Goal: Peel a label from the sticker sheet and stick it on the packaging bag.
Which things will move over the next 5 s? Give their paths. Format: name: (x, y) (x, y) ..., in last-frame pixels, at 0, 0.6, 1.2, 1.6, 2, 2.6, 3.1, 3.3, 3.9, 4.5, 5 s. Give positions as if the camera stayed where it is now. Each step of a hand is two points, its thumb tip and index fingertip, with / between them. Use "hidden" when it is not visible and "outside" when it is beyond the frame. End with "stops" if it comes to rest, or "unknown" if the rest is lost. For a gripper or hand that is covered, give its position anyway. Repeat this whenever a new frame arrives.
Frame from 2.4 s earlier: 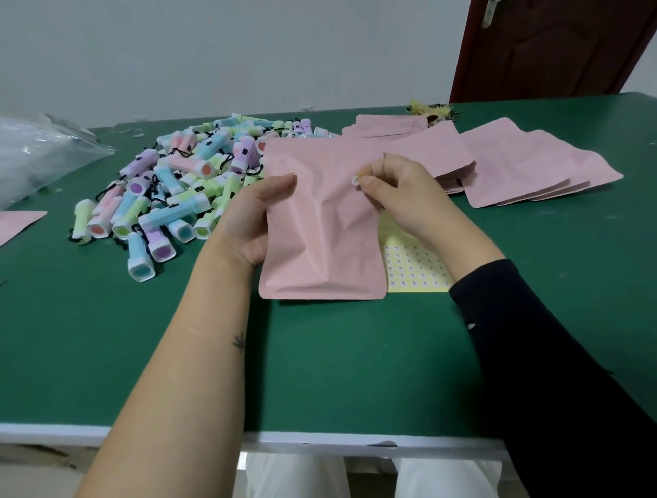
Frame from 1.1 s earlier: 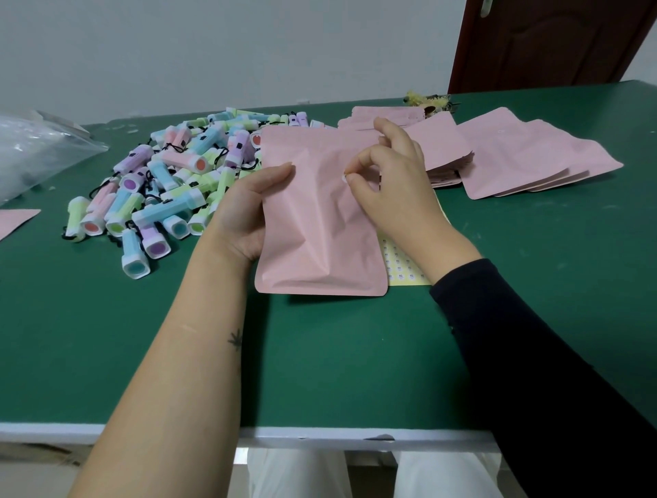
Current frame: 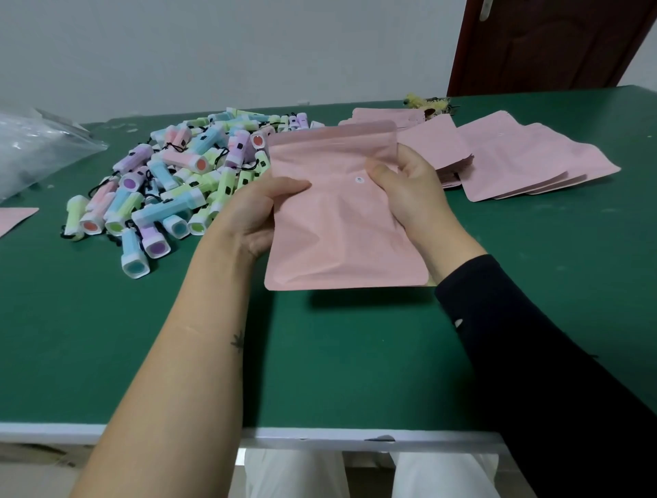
pink packaging bag: (341, 207) (326, 218) (334, 191) (328, 179) (332, 170) (303, 154) (304, 157) (306, 163) (297, 159) (300, 155) (304, 157)
small round sticker label: (359, 179) (355, 171) (351, 163) (346, 151) (352, 142) (305, 117) (306, 118) (306, 123) (292, 123) (296, 116) (292, 120)
left hand: (309, 189)/(322, 171) (291, 160)/(294, 154) (310, 169)/(314, 172) (312, 172)/(310, 174) (317, 180)/(312, 178) (297, 162)/(300, 165) (303, 165)/(307, 171) (310, 171)/(312, 171) (306, 172)/(307, 169) (306, 166)/(312, 164) (306, 170)/(311, 171)
right hand: (368, 167)/(360, 151) (338, 186)/(341, 192) (346, 184)/(348, 180) (336, 191)/(343, 185) (340, 184)/(348, 183) (343, 196)/(346, 193) (342, 193)/(349, 193) (347, 191)/(352, 186) (351, 182)/(354, 195) (349, 186)/(352, 202) (338, 192)/(341, 189)

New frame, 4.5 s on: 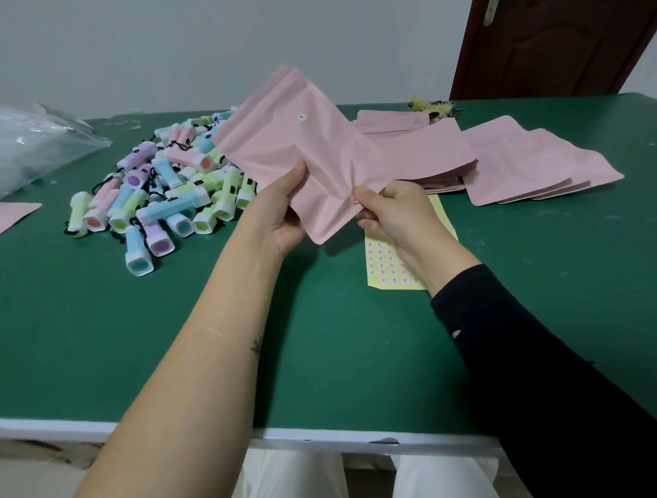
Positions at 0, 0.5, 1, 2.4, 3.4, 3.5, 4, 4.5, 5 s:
pink packaging bag: (306, 156) (310, 159) (326, 181) (344, 212) (520, 87) (546, 90) (515, 128) (499, 113) (517, 111)
small round sticker label: (303, 117) (300, 122) (304, 150) (313, 186) hidden hidden hidden hidden hidden
left hand: (312, 167)/(317, 165) (312, 171)/(317, 172) (267, 167)/(266, 173) (290, 167)/(287, 161) (385, 237)/(389, 226) stops
right hand: (354, 188)/(357, 204) (344, 194)/(346, 191) (368, 192)/(366, 190) (392, 203)/(388, 193) (524, 123)/(528, 119) (532, 127)/(536, 124) (521, 147)/(521, 139) (510, 135)/(497, 134) (527, 131)/(513, 128)

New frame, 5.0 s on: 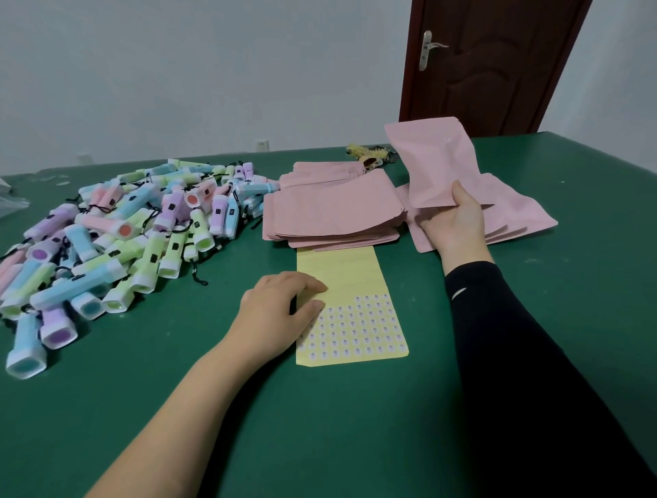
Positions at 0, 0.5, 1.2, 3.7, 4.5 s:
pink packaging bag: (437, 163) (462, 166) (457, 223) (523, 215) (534, 209)
left hand: (317, 296)/(325, 284) (319, 295)/(326, 285) (317, 298)/(325, 287) (317, 298)/(325, 286) (438, 264)/(436, 233)
right hand: (448, 182)/(437, 178) (460, 192)/(463, 184) (447, 222)/(441, 218) (502, 226)/(493, 222) (546, 233)/(548, 214)

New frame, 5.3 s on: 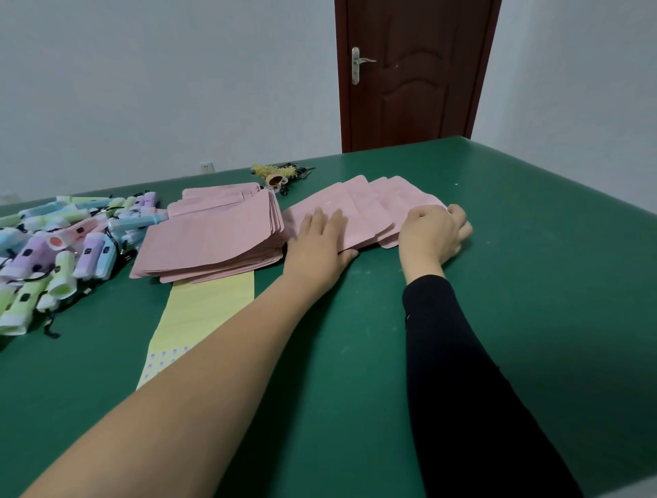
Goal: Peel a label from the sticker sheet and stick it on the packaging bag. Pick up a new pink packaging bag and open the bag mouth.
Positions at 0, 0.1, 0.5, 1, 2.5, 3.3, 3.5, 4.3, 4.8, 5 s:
pink packaging bag: (419, 199) (419, 198) (412, 202) (410, 191) (397, 217) stops
pink packaging bag: (210, 235) (210, 235) (210, 235) (210, 235) (210, 235) (198, 233) (116, 194) (111, 251) (94, 256) (102, 252)
left hand: (354, 246)/(336, 208) (368, 247)/(357, 204) (379, 238)/(372, 211) (352, 211)/(336, 202) (137, 296)/(155, 295) (129, 310)/(145, 297) (116, 292)/(81, 257) (58, 291)/(5, 255) (102, 291)/(82, 291) (99, 292)/(89, 287)
right hand: (425, 215)/(412, 214) (426, 215)/(417, 209) (438, 228)/(423, 218) (389, 200)/(381, 192) (231, 260)/(222, 258) (199, 246)/(218, 260) (142, 196)/(148, 205) (144, 275)/(130, 285) (106, 298)/(65, 297) (128, 296)/(84, 293)

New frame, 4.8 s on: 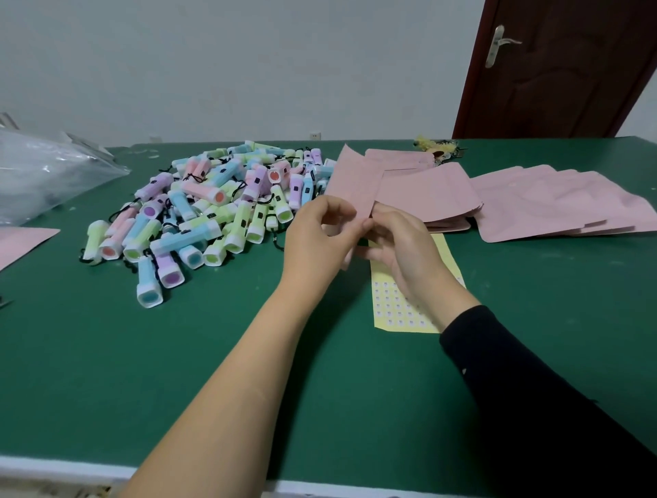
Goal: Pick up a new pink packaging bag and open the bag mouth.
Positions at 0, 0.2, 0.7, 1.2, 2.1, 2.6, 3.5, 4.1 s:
pink packaging bag: (353, 190) (356, 188) (352, 186) (348, 187) (329, 193) (339, 181) (316, 194) (358, 197)
left hand: (366, 219)/(354, 215) (364, 219)/(358, 213) (367, 221)/(354, 213) (357, 216)/(362, 217) (346, 213)/(356, 231) (344, 225)/(335, 182) (314, 238)/(332, 202) (374, 217)/(354, 181)
right hand: (370, 225)/(343, 217) (377, 228)/(347, 218) (374, 242)/(343, 217) (364, 227)/(348, 213) (372, 213)/(358, 189) (342, 220)/(308, 209) (341, 217)/(339, 199) (360, 221)/(342, 211)

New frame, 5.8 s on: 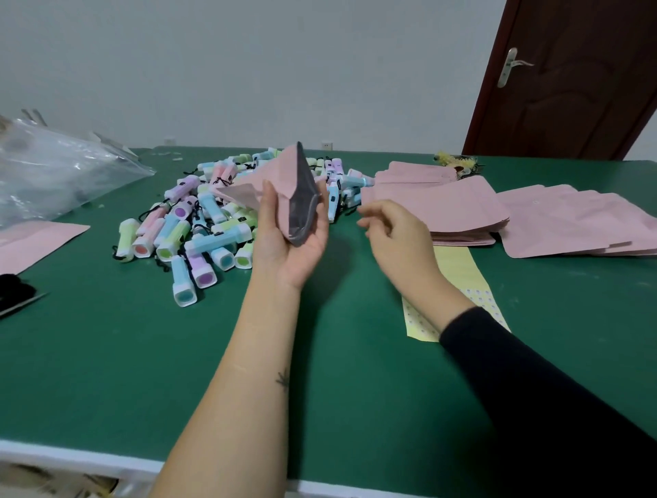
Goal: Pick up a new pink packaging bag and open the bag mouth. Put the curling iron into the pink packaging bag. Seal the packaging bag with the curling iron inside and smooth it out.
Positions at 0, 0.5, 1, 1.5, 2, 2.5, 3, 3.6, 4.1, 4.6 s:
pink packaging bag: (282, 191) (295, 190) (308, 190) (351, 214) (351, 201) (365, 185) (401, 190) (387, 199) (378, 236) (383, 254)
light green mini flashlight-shaped curling iron: hidden hidden hidden (385, 183) (376, 208) (359, 207) (390, 212) hidden hidden hidden

